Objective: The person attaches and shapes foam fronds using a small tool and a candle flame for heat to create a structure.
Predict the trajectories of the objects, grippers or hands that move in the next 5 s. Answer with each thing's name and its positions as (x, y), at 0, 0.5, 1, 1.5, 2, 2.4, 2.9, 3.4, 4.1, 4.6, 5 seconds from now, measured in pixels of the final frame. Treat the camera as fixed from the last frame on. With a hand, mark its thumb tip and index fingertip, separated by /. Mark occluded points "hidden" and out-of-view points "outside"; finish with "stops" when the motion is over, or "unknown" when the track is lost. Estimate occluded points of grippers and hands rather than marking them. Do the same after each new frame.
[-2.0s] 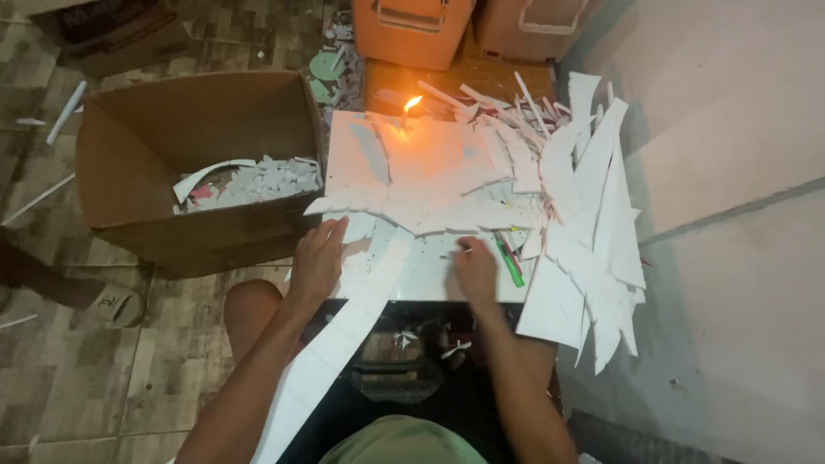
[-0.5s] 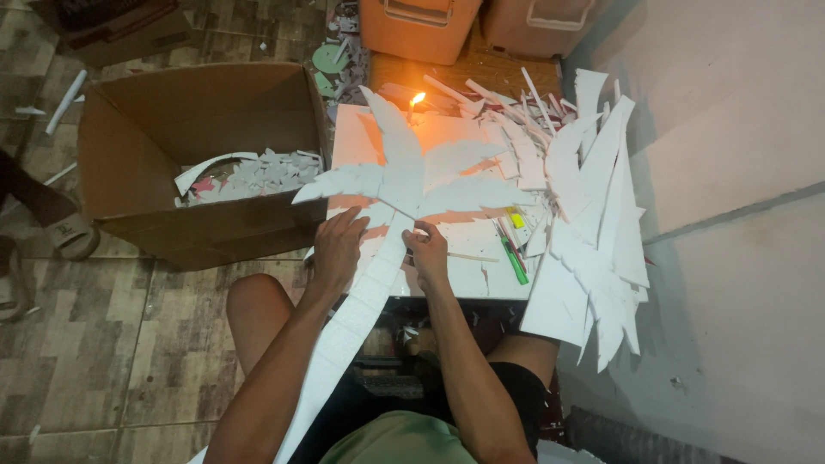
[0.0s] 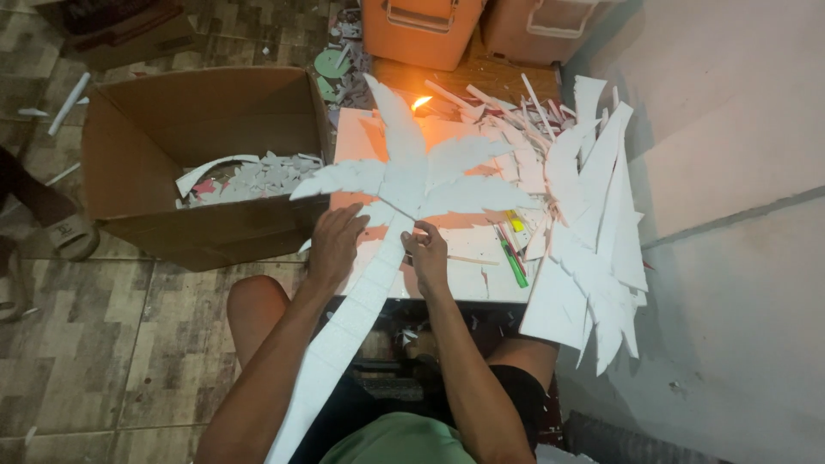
left hand: (364, 227)/(368, 219) (375, 233)/(374, 217) (354, 242)/(353, 250) (376, 246)/(375, 228) (375, 247)/(381, 232) (376, 249)/(380, 235) (383, 249)/(390, 227) (389, 243)/(395, 228) (376, 232)/(382, 226) (379, 218)/(364, 212) (379, 219)/(365, 213)

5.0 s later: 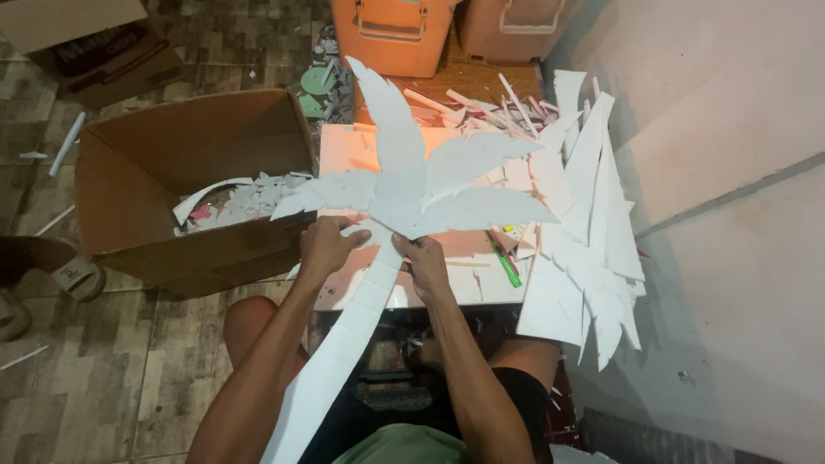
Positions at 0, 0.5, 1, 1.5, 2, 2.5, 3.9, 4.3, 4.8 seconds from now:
left hand: (366, 236)/(354, 230) (365, 232)/(354, 227) (369, 230)/(359, 225) (369, 230)/(359, 224) (372, 230)/(364, 225) (371, 232)/(363, 225) (375, 233)/(362, 228) (367, 274)/(365, 261) (368, 253)/(373, 257)

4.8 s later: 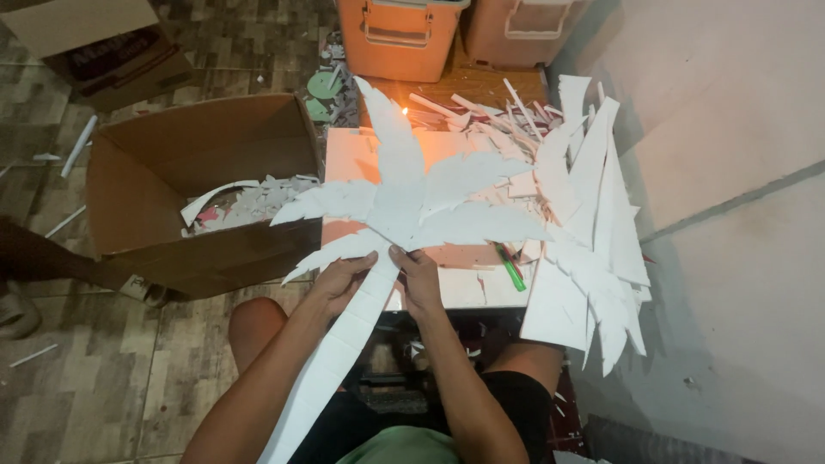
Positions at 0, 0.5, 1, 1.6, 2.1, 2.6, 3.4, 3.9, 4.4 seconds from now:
white foam palm tree cutout: (389, 241) (393, 241) (395, 242) (395, 241) (394, 248) (391, 243) (360, 250) (374, 244) (375, 252)
green utility knife: (512, 269) (512, 269) (512, 269) (512, 269) (512, 269) (512, 269) (502, 254) (496, 251) (492, 267)
left hand: (372, 255)/(377, 260) (381, 257)/(377, 263) (376, 250)/(376, 260) (385, 262)/(381, 263) (374, 260)/(374, 267) (384, 266)/(378, 264) (359, 274)/(344, 269) (372, 264)/(361, 263) (348, 283)/(343, 288)
right hand: (384, 244)/(395, 256) (389, 244)/(395, 254) (391, 243)/(397, 255) (391, 246)/(397, 254) (391, 250)/(398, 261) (391, 249)/(394, 250) (506, 253)/(508, 253) (503, 261)/(509, 263) (490, 272)/(496, 268)

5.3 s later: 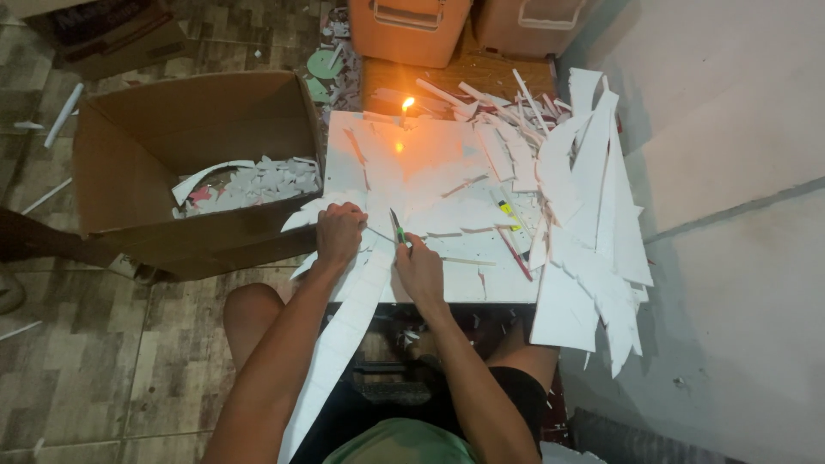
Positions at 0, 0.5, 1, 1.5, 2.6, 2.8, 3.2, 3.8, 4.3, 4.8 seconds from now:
green utility knife: (401, 232) (404, 236) (384, 215) stops
right hand: (404, 245)/(405, 238) (409, 251)/(410, 246) (387, 226)/(389, 222) (387, 222)/(388, 227) (387, 224)/(388, 233) (387, 222)/(388, 231) (387, 221)/(388, 231) (388, 222)/(389, 228) (387, 222)/(388, 227) (386, 231)/(388, 234)

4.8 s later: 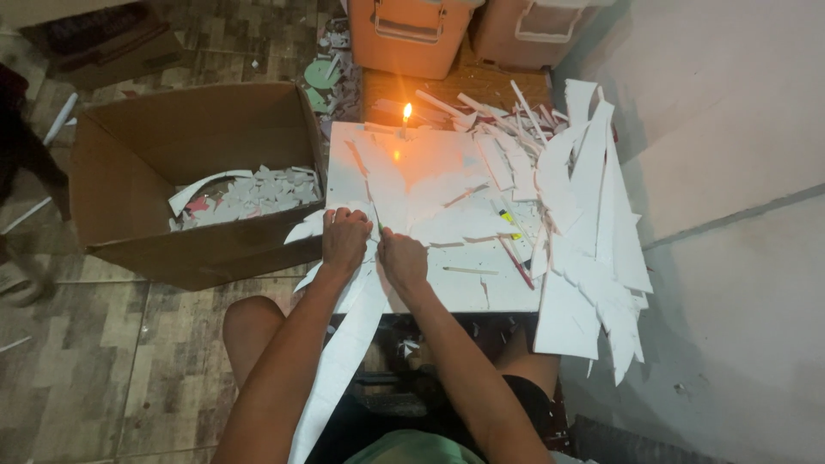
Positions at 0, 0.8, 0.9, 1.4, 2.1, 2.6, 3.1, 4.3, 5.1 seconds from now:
green utility knife: (380, 228) (380, 249) (380, 253) (382, 268) (384, 225) (382, 224) (380, 227) (390, 269) (384, 227)
right hand: (384, 241)/(387, 243) (381, 266)/(386, 266) (381, 269)/(385, 272) (382, 285)/(386, 285) (389, 236)/(390, 241) (387, 234)/(388, 241) (387, 236)/(387, 242) (392, 285)/(393, 283) (388, 236)/(388, 242)

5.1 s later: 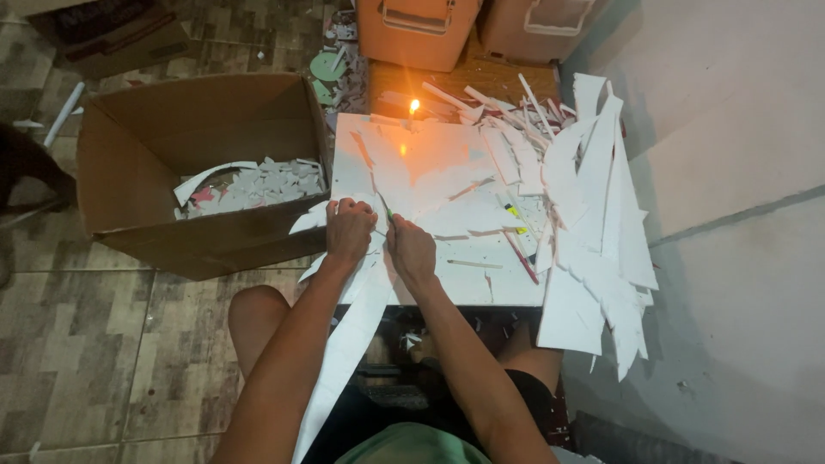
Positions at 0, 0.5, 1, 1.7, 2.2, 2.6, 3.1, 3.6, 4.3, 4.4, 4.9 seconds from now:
white foam palm tree cutout: (380, 236) (380, 236) (378, 236) (379, 236) (380, 235) (385, 237) (387, 238) (401, 238) (398, 243) stops
green utility knife: (389, 215) (386, 217) (384, 230) (387, 248) (389, 257) (433, 247) (422, 240) (435, 247) (431, 255) stops
left hand: (369, 229)/(373, 224) (372, 226)/(373, 225) (372, 222)/(370, 223) (368, 228)/(370, 222) (365, 227)/(368, 223) (372, 218)/(372, 213) (374, 208)/(370, 200) (398, 188)/(381, 188) (383, 200)/(388, 191) (383, 201)/(388, 192) (391, 203)/(381, 193)
right hand: (394, 225)/(393, 231) (391, 228)/(391, 231) (391, 243)/(392, 244) (391, 264)/(392, 266) (392, 273)/(392, 273) (417, 254)/(427, 249) (406, 237)/(414, 245) (414, 238)/(419, 254) (410, 242)/(418, 255) stops

